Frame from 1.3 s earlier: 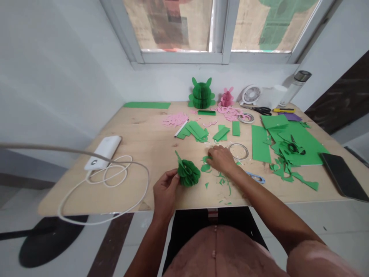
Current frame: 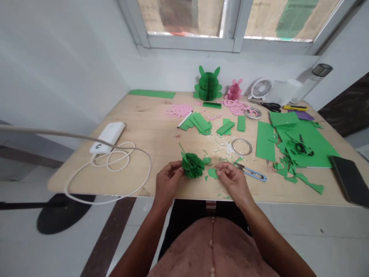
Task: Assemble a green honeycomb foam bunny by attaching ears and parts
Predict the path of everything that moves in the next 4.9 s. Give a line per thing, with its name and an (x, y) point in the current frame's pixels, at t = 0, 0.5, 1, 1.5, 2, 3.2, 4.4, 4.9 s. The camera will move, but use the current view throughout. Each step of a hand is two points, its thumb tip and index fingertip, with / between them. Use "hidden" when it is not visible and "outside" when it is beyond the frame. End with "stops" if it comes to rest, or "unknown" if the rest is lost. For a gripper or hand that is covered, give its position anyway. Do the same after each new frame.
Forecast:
small green honeycomb bunny: (193, 165) (197, 163) (198, 161) (198, 160) (199, 160) (200, 161) (197, 162) (193, 167)
small green foam cutout: (213, 173) (206, 170) (204, 170) (205, 168) (206, 168) hidden (209, 167) (206, 161)
left hand: (185, 168)/(185, 165) (190, 166)/(189, 165) (191, 165)/(191, 164) (191, 164)/(192, 164) (191, 165)/(193, 165) (191, 166)/(194, 166) (193, 171)/(188, 160) (186, 173)/(179, 161)
right hand: (217, 171)/(216, 169) (212, 173)/(207, 169) (210, 174)/(204, 171) (211, 172)/(206, 169) (211, 171)/(207, 168) (210, 169)/(207, 169) (209, 171)/(207, 167) (208, 176)/(207, 165)

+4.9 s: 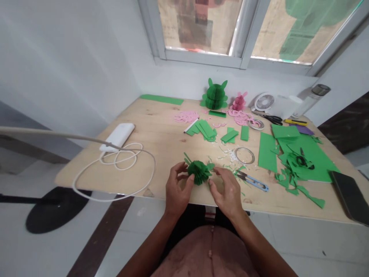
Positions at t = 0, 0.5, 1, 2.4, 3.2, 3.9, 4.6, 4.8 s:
small green foam cutout: (210, 166) (210, 166) (210, 166) (213, 183) (209, 180) (210, 181) (211, 178) (210, 178)
left hand: (192, 176)/(186, 164) (181, 173)/(177, 159) (183, 173)/(179, 158) (186, 180)/(178, 164) (196, 184)/(187, 170) (199, 183)/(189, 168) (196, 182)/(192, 172) (195, 182)/(192, 174)
right hand: (213, 181)/(212, 170) (214, 186)/(217, 171) (220, 171)/(217, 168) (218, 184)/(213, 185) (212, 183)/(209, 186) (211, 184)/(209, 184) (212, 181)/(211, 183) (211, 181)/(211, 186)

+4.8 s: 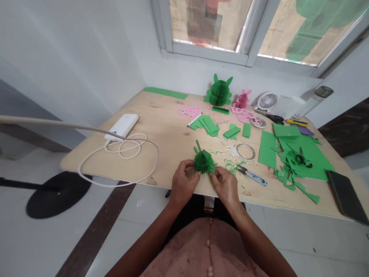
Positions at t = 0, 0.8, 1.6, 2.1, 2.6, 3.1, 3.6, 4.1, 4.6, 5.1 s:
left hand: (198, 173)/(195, 165) (195, 171)/(195, 168) (192, 168)/(194, 167) (193, 166)/(193, 159) (196, 166)/(196, 159) (196, 159)/(197, 157) (195, 158)/(196, 155) (189, 161)/(191, 157) (185, 168)/(188, 161) (185, 168)/(188, 160)
right hand: (212, 173)/(213, 178) (208, 176)/(206, 175) (201, 179)/(198, 176) (201, 179)/(198, 175) (216, 174)/(212, 168) (214, 170)/(211, 163) (212, 173)/(209, 165) stops

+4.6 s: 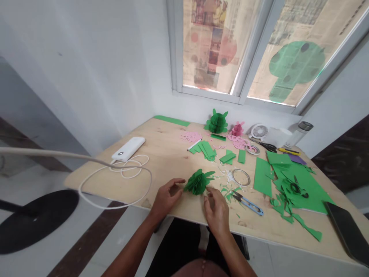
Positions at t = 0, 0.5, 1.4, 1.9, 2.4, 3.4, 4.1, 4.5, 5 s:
right hand: (208, 199)/(206, 190) (209, 199)/(207, 191) (205, 200)/(205, 189) (204, 201)/(204, 190) (204, 201)/(204, 190) (207, 201)/(205, 193) (207, 202)/(205, 194) (205, 202)/(202, 191) (203, 203)/(198, 191)

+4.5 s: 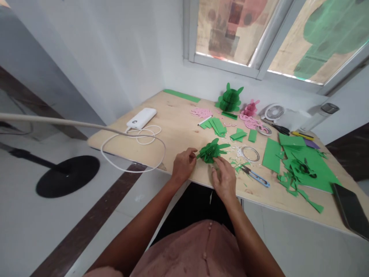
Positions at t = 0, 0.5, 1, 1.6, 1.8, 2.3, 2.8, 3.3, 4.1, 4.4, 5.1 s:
thin roll of white double-sided tape: (250, 154) (250, 154) (250, 154) (250, 154) (251, 153) (252, 156) (247, 161) (250, 175) (247, 177) (246, 183) (263, 187)
left hand: (193, 159)/(197, 152) (194, 157)/(198, 152) (194, 157)/(197, 151) (189, 161)/(190, 155) (204, 173)/(209, 169) (233, 171)/(236, 170) (249, 160)/(247, 164) (252, 186)/(251, 189) (247, 173)/(251, 173) (254, 178)/(252, 181) (269, 180)/(267, 185)
right hand: (215, 169)/(213, 159) (213, 170)/(209, 160) (213, 171)/(210, 163) (259, 168)/(255, 165) (254, 163)/(252, 162) (258, 164)/(256, 165) (252, 181)/(247, 176) (255, 172)/(251, 171) (253, 171)/(251, 171) (254, 173)/(252, 172) (272, 188)/(272, 184)

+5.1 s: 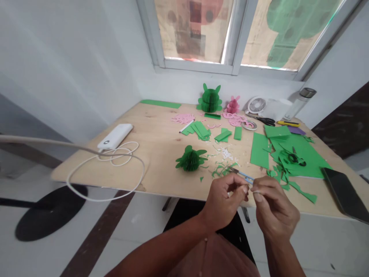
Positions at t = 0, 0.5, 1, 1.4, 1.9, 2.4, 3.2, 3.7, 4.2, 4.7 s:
thin roll of white double-sided tape: (242, 199) (253, 205) (242, 203) (234, 180) (249, 186) (242, 157) (230, 150) stops
short strip of white tape: hidden hidden hidden (261, 180) (281, 168) (244, 140) (214, 173) (202, 184) (190, 191) (178, 195)
left hand: (249, 188)/(248, 193) (262, 192)/(258, 199) (252, 185)/(248, 191) (244, 169)/(241, 163) (260, 195)/(263, 179) (238, 192)/(244, 182) (201, 174)/(203, 172) (201, 184)/(204, 187) (179, 185)/(181, 189) (175, 189)/(180, 190)
right hand: (254, 195)/(251, 192) (263, 202)/(260, 200) (284, 195)/(275, 200) (267, 175)/(261, 171) (284, 167)/(263, 156) (245, 139)/(239, 141) (214, 172)/(213, 174) (203, 184)/(203, 188) (191, 185)/(190, 191) (178, 188)/(178, 192)

